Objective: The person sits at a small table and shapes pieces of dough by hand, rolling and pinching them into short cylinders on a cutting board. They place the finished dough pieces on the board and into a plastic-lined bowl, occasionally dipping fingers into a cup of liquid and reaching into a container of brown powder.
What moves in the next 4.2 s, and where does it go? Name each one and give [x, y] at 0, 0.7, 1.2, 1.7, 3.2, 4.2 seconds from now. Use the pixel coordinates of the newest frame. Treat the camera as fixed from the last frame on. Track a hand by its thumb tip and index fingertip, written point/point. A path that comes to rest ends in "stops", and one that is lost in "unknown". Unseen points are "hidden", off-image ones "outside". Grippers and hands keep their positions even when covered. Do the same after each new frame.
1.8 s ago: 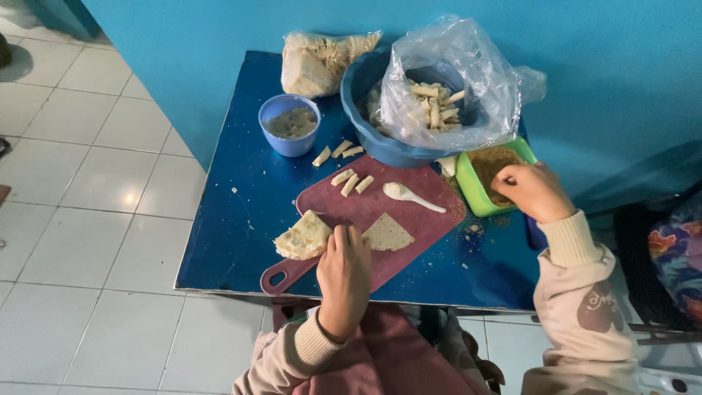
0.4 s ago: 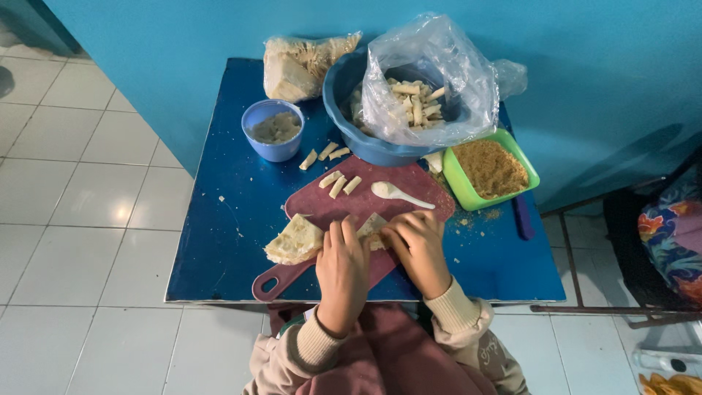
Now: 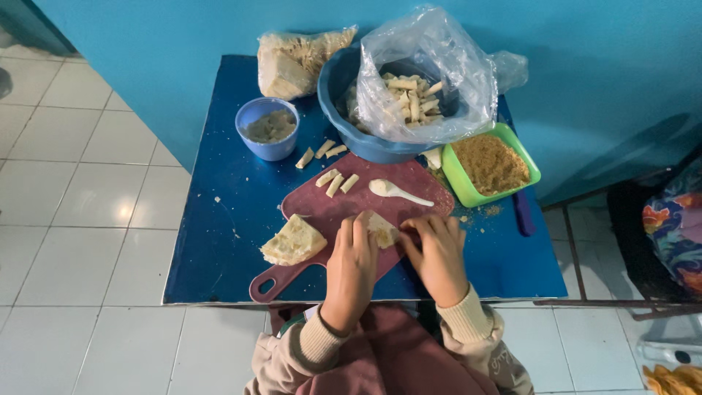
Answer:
left hand: [371, 237]/[366, 214] [372, 244]/[378, 226] [375, 240]/[371, 225] [363, 245]/[366, 238] [364, 231]/[369, 217] [366, 234]/[364, 205]
right hand: [402, 236]/[405, 226] [394, 233]/[396, 225] [383, 243]/[381, 230] [386, 256]/[379, 235] [385, 231]/[380, 222] [384, 228]/[377, 212]

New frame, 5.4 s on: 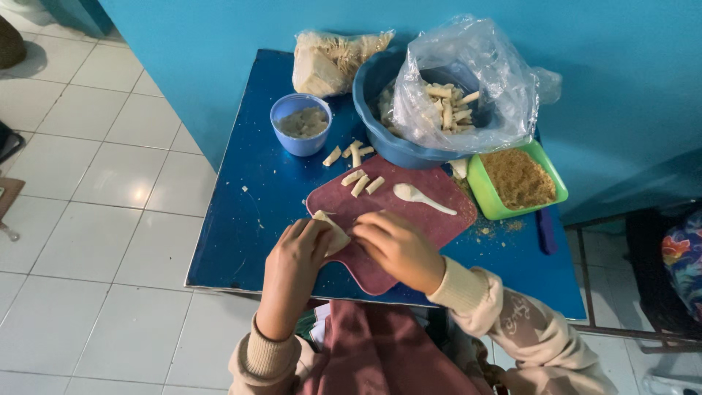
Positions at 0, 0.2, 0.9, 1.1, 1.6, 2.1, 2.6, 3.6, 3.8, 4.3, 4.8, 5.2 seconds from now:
white plastic spoon: [419, 197] [419, 197] [416, 198] [411, 205] [407, 217] [405, 213] [417, 196] stops
thin dough wrapper: [331, 232] [327, 235] [389, 224] [390, 231] [389, 232] [390, 231] [391, 232] [388, 233] [388, 233] [379, 233] [386, 232] [388, 234]
left hand: [329, 238]/[326, 230] [314, 227]/[313, 221] [393, 234]/[390, 226] [380, 247]/[379, 232] [382, 254]/[383, 236] [390, 255]/[387, 236] [379, 253]/[381, 233] [364, 240]/[361, 238] [369, 240]/[363, 235] [366, 242]/[363, 235] [376, 240]/[373, 226] [378, 243]/[379, 231]
right hand: [364, 244]/[357, 231] [359, 253]/[339, 238] [423, 206]/[422, 184] [425, 215]/[412, 203] [410, 226]/[394, 217] [409, 227]/[395, 214] [427, 216]/[423, 209] [498, 183]/[500, 181] [504, 179]/[504, 181] [379, 239]/[380, 230] [397, 239]/[401, 228] [404, 238]/[408, 231]

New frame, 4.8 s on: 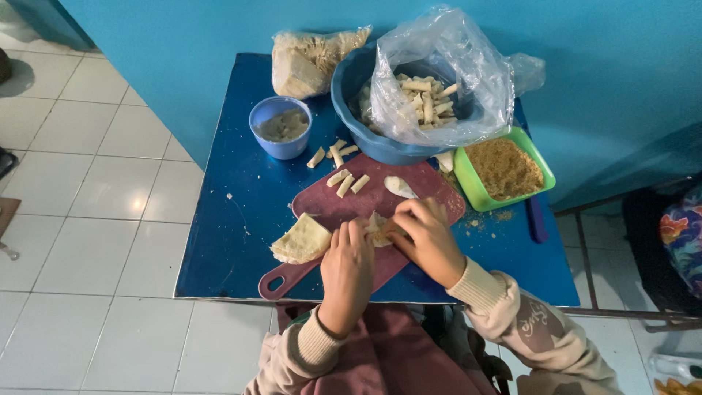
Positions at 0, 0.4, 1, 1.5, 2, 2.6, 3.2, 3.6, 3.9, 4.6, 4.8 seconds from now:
thin dough wrapper: [378, 229] [381, 231] [383, 233] [378, 229] [378, 225] [380, 221] [377, 221] [372, 211] [369, 204] [359, 185] [359, 183]
left hand: [369, 238]/[365, 224] [372, 241]/[372, 228] [380, 235]/[377, 224] [380, 246]/[373, 236] [375, 229]/[370, 229] [376, 234]/[374, 211] [367, 234]/[374, 222] [367, 239]/[368, 209] [356, 243]/[363, 209] [324, 241]/[320, 233] [311, 230]/[308, 222]
right hand: [391, 236]/[394, 224] [398, 234]/[402, 227] [390, 232]/[388, 223] [393, 244]/[385, 232] [387, 234]/[382, 227] [386, 238]/[382, 225] [386, 228]/[380, 216] [389, 239]/[379, 213] [380, 224]/[371, 198] [363, 179]/[362, 170] [353, 238]/[335, 223]

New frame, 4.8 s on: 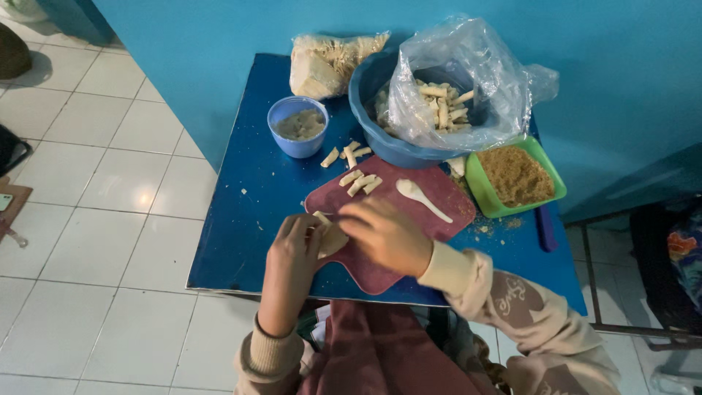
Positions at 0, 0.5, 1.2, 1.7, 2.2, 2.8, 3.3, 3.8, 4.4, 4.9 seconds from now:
thin dough wrapper: hidden [335, 228] [387, 216] [393, 222] [382, 222] [385, 221] [383, 226] [381, 225] [380, 223] [380, 217]
left hand: [320, 230]/[317, 222] [319, 217]/[322, 213] [373, 233]/[380, 221] [388, 238]/[381, 225] [379, 232]/[380, 229] [377, 234]/[380, 227] [376, 233]/[378, 227] [376, 234]/[378, 227] [378, 233]/[375, 230] [382, 232]/[378, 226]
right hand: [361, 239]/[344, 224] [362, 232]/[353, 226] [403, 216]/[395, 214] [398, 218]/[393, 221] [391, 226]/[386, 223] [391, 225]/[390, 219] [389, 228]/[390, 221] [389, 227]/[388, 220] [386, 232]/[387, 223] [392, 226]/[391, 222]

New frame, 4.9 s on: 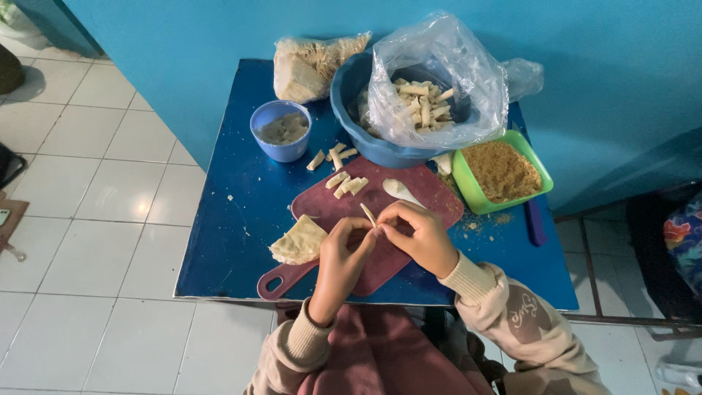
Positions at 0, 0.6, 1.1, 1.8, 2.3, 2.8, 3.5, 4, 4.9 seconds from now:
white plastic spoon: [405, 194] [405, 194] [405, 194] [405, 194] [405, 194] [406, 195] [404, 215] [402, 211] [399, 190]
thin dough wrapper: [371, 217] [380, 223] [378, 228] [417, 237] [385, 232] [393, 229] [392, 233] stops
thin dough wrapper: hidden [372, 226] [368, 220] [325, 224] [303, 231] stops
left hand: [374, 233]/[371, 226] [364, 231]/[365, 227] [362, 230]/[366, 226] [313, 225]/[312, 218] [283, 228]/[275, 225] [389, 256]/[396, 237] [384, 264]/[393, 242] [385, 265]/[394, 243] [368, 241]/[359, 237]
right hand: [384, 226]/[383, 222] [387, 223]/[391, 218] [404, 229]/[380, 217] [425, 235]/[421, 228] [391, 213]/[383, 194] [410, 206]/[409, 191] [412, 223]/[391, 218] [414, 220]/[398, 209] [478, 180]/[476, 174]

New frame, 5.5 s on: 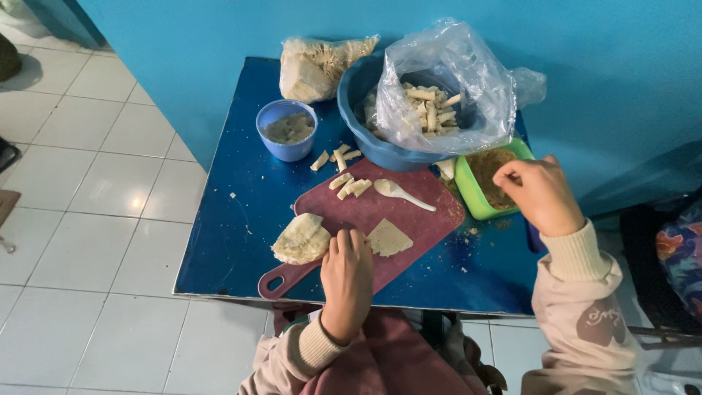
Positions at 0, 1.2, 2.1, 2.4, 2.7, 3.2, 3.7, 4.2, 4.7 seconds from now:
left hand: [365, 243]/[358, 241] [376, 238]/[369, 238] [387, 248]/[384, 243] [387, 247]/[383, 243] [386, 249]/[385, 241] [388, 249]/[379, 241] [384, 244]/[377, 241] [384, 231]/[380, 229] [387, 241]/[383, 235]
right hand: [497, 180]/[497, 180] [390, 241]/[396, 230] [398, 243]/[404, 230] [405, 245]/[410, 235] [395, 247]/[400, 233] [400, 248]/[393, 236] [397, 255]/[393, 240] [394, 236]/[392, 229] [397, 246]/[394, 233]

